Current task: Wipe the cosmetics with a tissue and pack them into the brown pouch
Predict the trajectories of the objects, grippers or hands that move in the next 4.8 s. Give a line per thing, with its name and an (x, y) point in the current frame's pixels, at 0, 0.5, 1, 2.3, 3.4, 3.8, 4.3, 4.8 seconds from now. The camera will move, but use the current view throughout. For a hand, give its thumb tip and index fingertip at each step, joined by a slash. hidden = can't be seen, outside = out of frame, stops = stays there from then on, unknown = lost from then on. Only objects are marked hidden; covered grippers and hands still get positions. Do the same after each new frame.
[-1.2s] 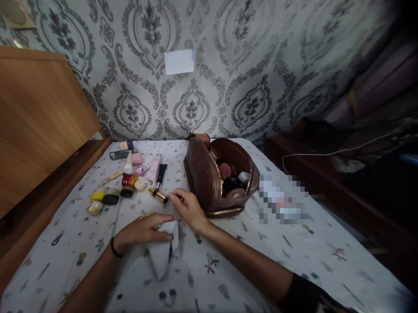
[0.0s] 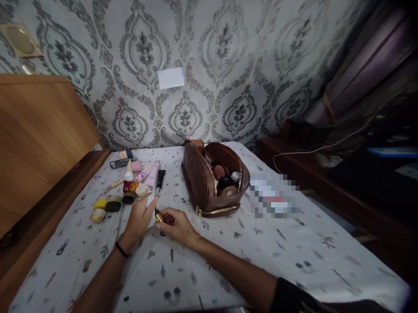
white tissue: (152, 209) (154, 212) (158, 204) (155, 217) (150, 207) (149, 206) (178, 227) (182, 237)
small gold and black bottle: (160, 217) (161, 204) (165, 200) (166, 207) (161, 203) (165, 200) (190, 210) (180, 215)
left hand: (157, 197)/(152, 208) (156, 195)/(156, 204) (164, 202)/(164, 205) (160, 198)/(156, 212) (153, 193)/(152, 200) (150, 192)/(148, 199) (173, 206)/(175, 216) (187, 220)/(186, 221)
right hand: (153, 225)/(157, 222) (160, 214)/(160, 213) (162, 210)/(159, 213) (169, 202)/(167, 200) (166, 206)/(169, 204) (176, 201)/(177, 198) (210, 211)/(207, 205) (194, 228)/(193, 228)

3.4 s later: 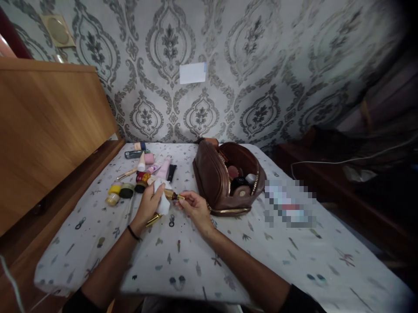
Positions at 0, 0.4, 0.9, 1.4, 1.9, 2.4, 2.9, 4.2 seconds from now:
white tissue: (162, 197) (161, 197) (188, 219) (192, 229) (202, 237) (202, 239) (201, 235) (232, 216)
small gold and black bottle: (172, 196) (179, 193) (205, 205) (193, 209) (210, 219) (216, 222) (225, 226) (258, 219)
left hand: (166, 184)/(163, 191) (163, 183)/(160, 190) (186, 198)/(186, 209) (199, 214)/(196, 215) (213, 228)/(206, 230) (209, 226)/(206, 235) (210, 221)/(204, 231) (237, 213)/(236, 191)
right hand: (178, 199)/(180, 197) (190, 194)/(189, 192) (225, 208)/(220, 202) (206, 222)/(204, 223) (214, 220)/(212, 209) (220, 224)/(219, 215) (231, 234)/(236, 227) (250, 225)/(245, 216)

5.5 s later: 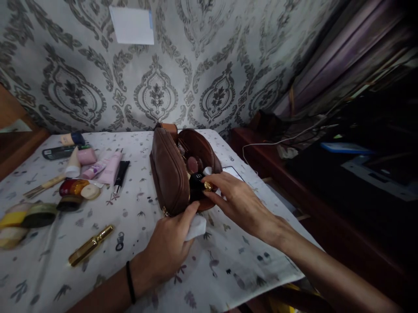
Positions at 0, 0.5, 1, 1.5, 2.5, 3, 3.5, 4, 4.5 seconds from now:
white tissue: (197, 227) (195, 227) (193, 226) (151, 236) (117, 210) (107, 234) (126, 215) (125, 215) (130, 211)
long gold mascara tube: (91, 245) (91, 245) (91, 245) (91, 245) (110, 240) (121, 237) (128, 205) stops
left hand: (187, 234)/(200, 203) (186, 234)/(199, 202) (186, 231)/(198, 201) (147, 236)/(157, 219) (122, 196)/(117, 214) (110, 190)/(110, 221) (115, 200)/(138, 200) (120, 204)/(125, 212) (127, 204)/(132, 202)
right hand: (206, 190)/(202, 188) (208, 189)/(205, 191) (214, 189)/(205, 192) (217, 219)/(206, 228) (110, 251)/(116, 237) (112, 258)/(119, 241) (127, 232)/(131, 218) (116, 256)/(126, 231) (129, 238)/(130, 222)

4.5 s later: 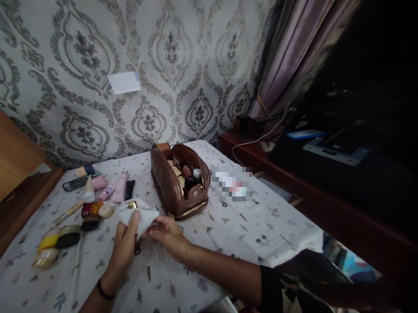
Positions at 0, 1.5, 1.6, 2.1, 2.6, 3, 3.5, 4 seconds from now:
white tissue: (141, 217) (133, 222) (133, 222) (133, 221) (130, 220) (133, 220) (145, 217) (142, 223)
long gold mascara tube: (139, 213) (150, 220) (149, 217) (150, 217) (149, 219) (150, 221) (153, 220) (151, 227)
left hand: (139, 211)/(142, 211) (135, 215)/(136, 210) (134, 213)/(137, 216) (129, 213)/(127, 226) (126, 210)/(120, 231) (138, 217)/(133, 224) (147, 223)/(149, 221) (141, 221)/(143, 222)
right hand: (143, 234)/(143, 225) (154, 220)/(150, 217) (157, 218)/(152, 214) (157, 218)/(153, 214) (155, 219)/(152, 216) (152, 223)/(150, 221) (152, 222)/(150, 222) (144, 234)/(147, 224)

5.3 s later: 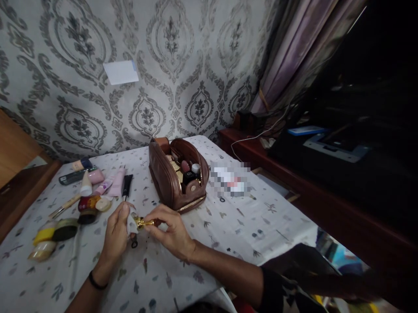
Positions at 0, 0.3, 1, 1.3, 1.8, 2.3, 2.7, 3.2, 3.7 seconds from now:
white tissue: (131, 221) (135, 222) (145, 226) (143, 225) (146, 228) (190, 213) (191, 221) (192, 225) (189, 226)
long gold mascara tube: (143, 223) (139, 221) (152, 220) (151, 223) (160, 221) (204, 171) (200, 174) (193, 180) (191, 179)
right hand: (143, 227)/(142, 224) (144, 228)/(140, 222) (148, 218)/(148, 220) (148, 217)/(149, 219) (166, 218)/(167, 213) (215, 163)/(216, 163) (206, 167)/(205, 164) (194, 179)/(186, 172) (190, 176)/(188, 176)

